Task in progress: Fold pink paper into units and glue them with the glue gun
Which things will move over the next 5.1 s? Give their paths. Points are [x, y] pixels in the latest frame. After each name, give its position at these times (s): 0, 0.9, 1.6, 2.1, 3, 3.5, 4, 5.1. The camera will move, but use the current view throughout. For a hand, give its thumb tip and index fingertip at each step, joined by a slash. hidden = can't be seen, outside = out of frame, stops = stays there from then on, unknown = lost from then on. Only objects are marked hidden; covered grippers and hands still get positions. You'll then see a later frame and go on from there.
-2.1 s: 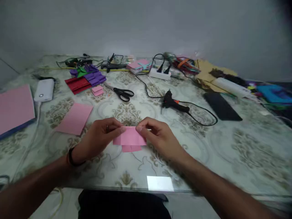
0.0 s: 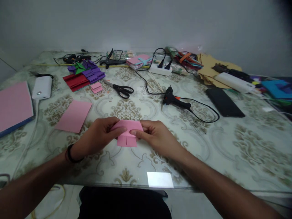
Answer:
folded pink paper: [127, 132] [128, 139] [126, 150] [125, 144] [123, 141] [123, 142] [120, 140] [129, 142]
left hand: [125, 128]/[115, 135] [125, 128]/[119, 138] [126, 135]/[124, 144] [124, 132]/[122, 139] [125, 132]/[125, 134] [124, 134]/[127, 134] [122, 130]/[124, 131] [126, 128]/[124, 134]
right hand: [127, 132]/[134, 137] [129, 129]/[135, 139] [129, 136]/[134, 148] [131, 133]/[131, 140] [130, 132]/[132, 137] [130, 134]/[133, 140] [131, 142]/[136, 146] [131, 130]/[132, 137]

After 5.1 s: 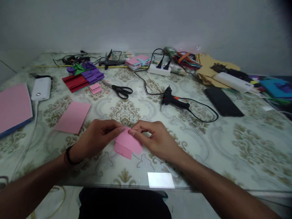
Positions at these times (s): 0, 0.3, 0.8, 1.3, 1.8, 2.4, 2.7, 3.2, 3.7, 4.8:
folded pink paper: [127, 142] [128, 139] [127, 130] [126, 121] [126, 130] [131, 130] [128, 138] [123, 131] [125, 131] [123, 127]
left hand: [124, 129]/[123, 135] [123, 127]/[122, 133] [122, 129]/[121, 118] [119, 120]/[116, 117] [125, 138]/[122, 137] [127, 131]/[121, 141] [126, 140]/[122, 143] [121, 130]/[124, 123] [115, 146]/[127, 137] [124, 153]/[125, 131]
right hand: [130, 130]/[131, 137] [130, 129]/[133, 134] [128, 129]/[134, 136] [127, 145]/[127, 121] [126, 136]/[133, 135] [125, 133]/[129, 133] [127, 133]/[130, 131] [131, 129]/[128, 126] [133, 153]/[127, 137] [130, 141]/[126, 125]

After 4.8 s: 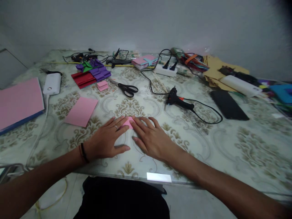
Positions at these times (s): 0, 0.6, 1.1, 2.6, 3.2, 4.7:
folded pink paper: [128, 123] [130, 123] [123, 125] [127, 123] [127, 128] [134, 110]
left hand: [128, 147]/[130, 127] [126, 149]/[132, 126] [127, 148]/[129, 126] [125, 145]/[125, 122] [116, 138]/[119, 128] [131, 109]/[130, 104]
right hand: [134, 137]/[131, 122] [148, 143]/[140, 131] [124, 142]/[124, 120] [130, 140]/[129, 121] [135, 137]/[132, 120] [136, 118]/[134, 108]

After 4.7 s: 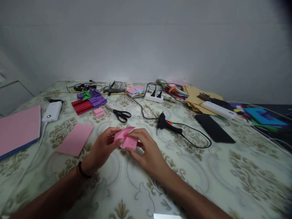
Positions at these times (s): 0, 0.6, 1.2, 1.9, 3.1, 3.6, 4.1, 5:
folded pink paper: [126, 139] [121, 138] [125, 148] [129, 151] [125, 168] [123, 168] [124, 165] [134, 161]
left hand: [124, 138]/[123, 132] [119, 138]/[118, 128] [122, 141]/[123, 137] [123, 147]/[123, 146] [122, 152]/[126, 152] [126, 150]/[126, 152] [124, 150]/[125, 152] [125, 154]/[127, 157]
right hand: [129, 147]/[126, 137] [130, 146]/[128, 137] [129, 151]/[128, 143] [134, 146]/[131, 143] [130, 156]/[125, 157] [126, 158]/[129, 160] [125, 157]/[129, 153] [130, 155]/[130, 158]

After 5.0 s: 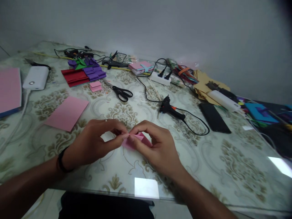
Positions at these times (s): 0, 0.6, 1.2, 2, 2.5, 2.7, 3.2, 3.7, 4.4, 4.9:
folded pink paper: [135, 141] [126, 147] [124, 144] [124, 144] [131, 145] [130, 140] [122, 135] [123, 127] [124, 133] [122, 131]
left hand: [124, 134]/[126, 136] [120, 133]/[120, 137] [123, 133]/[122, 138] [120, 134]/[121, 138] [112, 139]/[109, 145] [125, 136]/[122, 138] [121, 128]/[108, 134] [126, 134]/[124, 120] [120, 134]/[124, 131] [121, 130]/[123, 121]
right hand: [130, 135]/[130, 137] [129, 136]/[131, 141] [130, 135]/[130, 137] [129, 136]/[127, 134] [133, 140]/[135, 144] [132, 129]/[133, 132] [134, 130]/[134, 129] [128, 130]/[132, 125] [132, 127]/[132, 125] [138, 129]/[125, 125]

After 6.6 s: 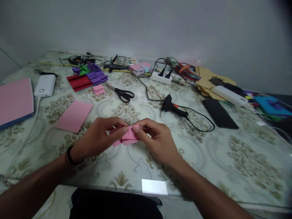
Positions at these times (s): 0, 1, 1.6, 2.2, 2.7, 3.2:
folded pink paper: [127, 136] [123, 134] [127, 136] [126, 147] [125, 148] [131, 136]
left hand: [128, 129]/[129, 132] [125, 125]/[124, 133] [128, 133]/[124, 140] [125, 142]/[117, 146] [126, 145]/[119, 148] [130, 137]/[131, 142]
right hand: [132, 128]/[132, 131] [128, 132]/[130, 135] [127, 132]/[135, 137] [126, 137]/[128, 140] [129, 138]/[130, 141] [136, 137]/[136, 140]

